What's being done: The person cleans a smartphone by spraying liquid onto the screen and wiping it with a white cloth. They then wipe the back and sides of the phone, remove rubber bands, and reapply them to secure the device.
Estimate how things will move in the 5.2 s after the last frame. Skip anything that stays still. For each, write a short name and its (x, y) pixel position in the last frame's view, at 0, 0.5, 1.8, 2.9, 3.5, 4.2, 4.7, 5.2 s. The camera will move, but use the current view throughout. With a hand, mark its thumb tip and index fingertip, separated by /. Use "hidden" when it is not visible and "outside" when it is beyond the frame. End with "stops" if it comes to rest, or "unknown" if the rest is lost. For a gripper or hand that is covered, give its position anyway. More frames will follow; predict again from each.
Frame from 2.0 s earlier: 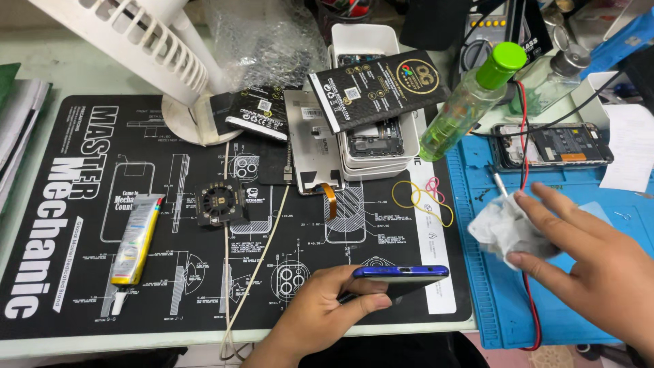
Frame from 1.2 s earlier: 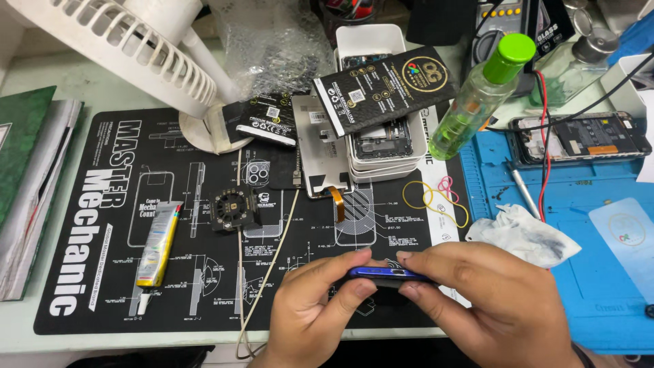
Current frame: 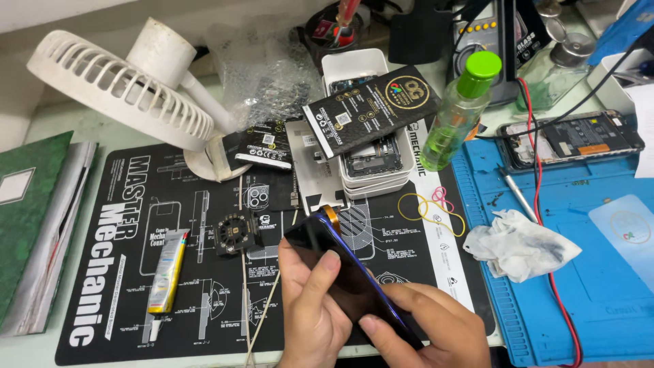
blue smartphone: (349, 278) (345, 275) (360, 266) (401, 307) (420, 283) (432, 259) (385, 251) (364, 267)
left hand: (334, 258)/(313, 220) (333, 260)/(316, 225) (374, 278)/(338, 230) (387, 318)/(383, 288) (401, 317)/(389, 286) (403, 298)/(395, 269) (378, 279)/(365, 254) (371, 270)/(358, 247)
right hand: (371, 324)/(383, 290) (360, 307)/(370, 272) (392, 279)/(396, 253) (413, 323)/(424, 291) (464, 265)/(469, 236) (448, 251)/(456, 213) (406, 285)/(409, 258) (394, 296)/(406, 260)

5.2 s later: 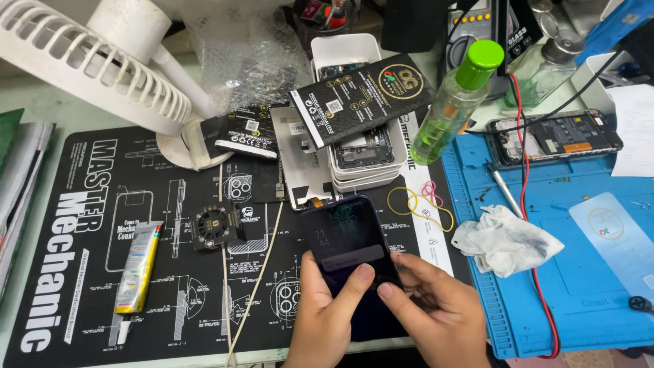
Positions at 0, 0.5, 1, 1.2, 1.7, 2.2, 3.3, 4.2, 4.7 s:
blue smartphone: (356, 266) (355, 264) (354, 265) (357, 265) (335, 264) (328, 272) (356, 272) (321, 264) (358, 248)
yellow rubber band: (403, 200) (403, 200) (403, 200) (403, 200) (400, 195) (443, 179) (378, 288) (373, 297) (412, 316)
left hand: (364, 270)/(349, 245) (369, 271)/(349, 245) (371, 274)/(351, 245) (360, 271)/(345, 245) (327, 275)/(338, 238) (314, 291)/(350, 243) (356, 331)/(343, 253) (330, 301)/(331, 236) (386, 282)/(336, 235)
right hand: (385, 295)/(397, 258) (388, 293)/(400, 256) (388, 293)/(398, 255) (397, 288)/(401, 253) (402, 225)/(390, 206) (465, 199)/(458, 196) (384, 295)/(380, 224) outside/(532, 360) (371, 349)/(395, 242)

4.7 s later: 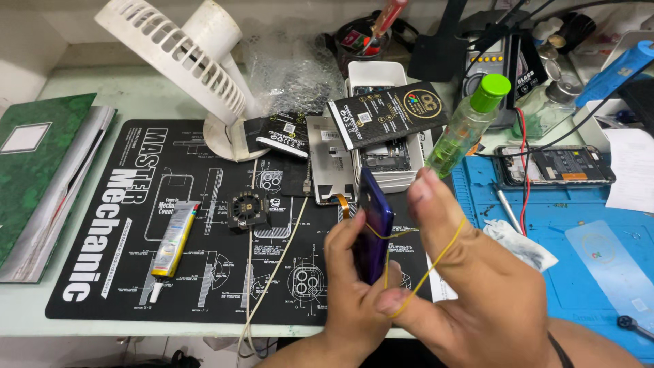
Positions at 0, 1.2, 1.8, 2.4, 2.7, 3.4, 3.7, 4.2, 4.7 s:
blue smartphone: (373, 230) (397, 258) (386, 245) (369, 226) (342, 214) (378, 226) (391, 262) (373, 232) (388, 225)
yellow rubber band: (424, 261) (395, 243) (390, 228) (370, 201) (334, 191) (341, 222) (344, 240) (350, 273) hidden
yellow rubber band: (436, 212) (436, 212) (436, 212) (436, 212) (436, 212) (413, 215) (403, 216) (454, 170) (398, 203)
left hand: (394, 263)/(356, 216) (383, 246)/(392, 236) (362, 234)/(363, 215) (375, 254)/(380, 225) (354, 242)/(347, 213) (315, 234)/(365, 226) (370, 275)/(411, 251) (376, 258)/(391, 213) (381, 268)/(390, 216)
right hand: (387, 290)/(415, 204) (416, 241)/(411, 214) (414, 250)/(412, 234) (447, 222)/(442, 205) (443, 240)/(430, 220) (426, 235)/(421, 222) (431, 246)/(428, 225) (471, 173)/(479, 160) (416, 242)/(415, 115)

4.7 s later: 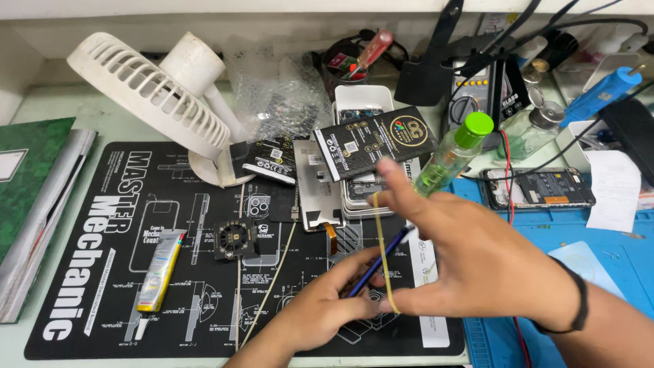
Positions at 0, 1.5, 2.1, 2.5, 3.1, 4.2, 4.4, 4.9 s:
blue smartphone: (378, 264) (350, 246) (342, 238) (382, 300) (333, 289) (367, 264) (369, 246) (375, 244)
yellow rubber band: hidden hidden (324, 283) (326, 301) (329, 333) hidden hidden hidden
yellow rubber band: (385, 252) (378, 295) (402, 278) (380, 289) (349, 290) (365, 305) (387, 271) (377, 250)
left hand: (371, 311)/(381, 253) (351, 300)/(340, 230) (363, 277)/(334, 226) (352, 329)/(362, 288) (315, 350)/(323, 278) (365, 312)/(354, 272) (385, 296)/(353, 255) (361, 288)/(363, 250)
right hand: (404, 290)/(401, 165) (451, 357)/(436, 333) (405, 330)/(389, 266) (398, 246)/(391, 254) (400, 284)/(413, 258) (404, 364)/(383, 348) (384, 281)/(394, 233) (426, 240)/(411, 196)

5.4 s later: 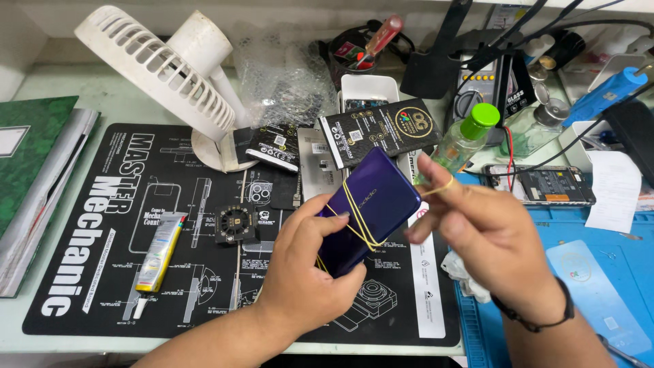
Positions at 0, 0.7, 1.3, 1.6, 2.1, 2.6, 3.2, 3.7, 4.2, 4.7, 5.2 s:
blue smartphone: (363, 212) (375, 291) (370, 310) (366, 257) (395, 323) (413, 344) (378, 261) (346, 251) (363, 250) (367, 284) (339, 246)
yellow rubber band: (321, 265) (356, 337) (358, 350) (359, 355) (360, 364) hidden hidden (328, 306) (317, 300) (305, 292) (292, 285)
yellow rubber band: (363, 217) (365, 296) (371, 276) (367, 265) (365, 316) (378, 332) (389, 294) (373, 263) (378, 254) (384, 281) (352, 262)
left hand: (359, 265)/(343, 218) (343, 360)/(379, 280) (369, 335)/(391, 297) (346, 302)/(360, 262) outside/(378, 337) outside/(381, 363) (372, 299)/(367, 275) (341, 283)/(353, 234) (343, 284)/(350, 237) (336, 304)/(359, 268) (332, 294)/(321, 238)
right hand: (440, 228)/(421, 181) (391, 243)/(383, 213) (390, 296)/(378, 289) (420, 354)/(388, 331) (397, 268)/(356, 247) (420, 308)/(335, 310) outside/(393, 342) (496, 366)/(483, 350) (424, 216)/(395, 186) (414, 248)/(389, 239) (404, 343)/(408, 321)

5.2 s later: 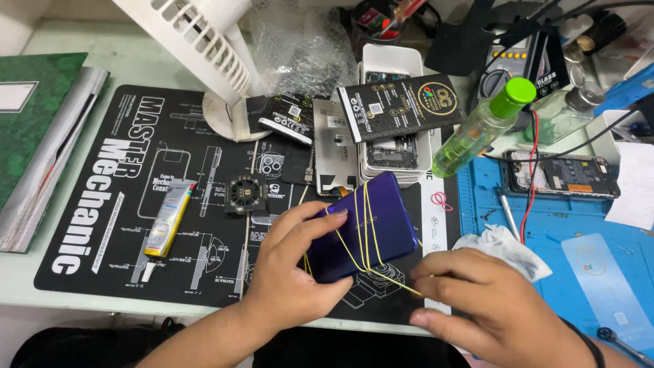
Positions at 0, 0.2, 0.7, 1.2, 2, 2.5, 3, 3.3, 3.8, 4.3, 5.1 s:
blue smartphone: (358, 228) (368, 235) (385, 250) (388, 234) (413, 237) (440, 242) (426, 240) (414, 244) (414, 243) (395, 256) (338, 234)
yellow rubber band: (308, 265) (316, 267) (346, 275) (367, 270) hidden hidden hidden hidden hidden hidden (341, 272)
yellow rubber band: (370, 245) (380, 250) (388, 248) (391, 226) (415, 237) (443, 243) (442, 237) (437, 239) (440, 237) (417, 255) (339, 214)
left hand: (347, 277)/(341, 219) (354, 279)/(352, 223) (380, 287)/(384, 249) (377, 234)/(371, 208) (387, 250)/(403, 208) (389, 256)/(422, 219) (399, 253)/(391, 233) (400, 255)/(390, 234) (389, 253)/(387, 233) (388, 273)/(391, 246) (334, 239)/(345, 225)
right hand: (421, 329)/(427, 308) (414, 324)/(419, 303) (423, 279)/(428, 211) (413, 215)/(407, 188) (429, 253)/(426, 237) (434, 263)/(445, 244) (443, 263)/(462, 229) (432, 260)/(447, 235) (438, 257)/(454, 234) (416, 274)/(426, 250) (447, 218)/(445, 209)

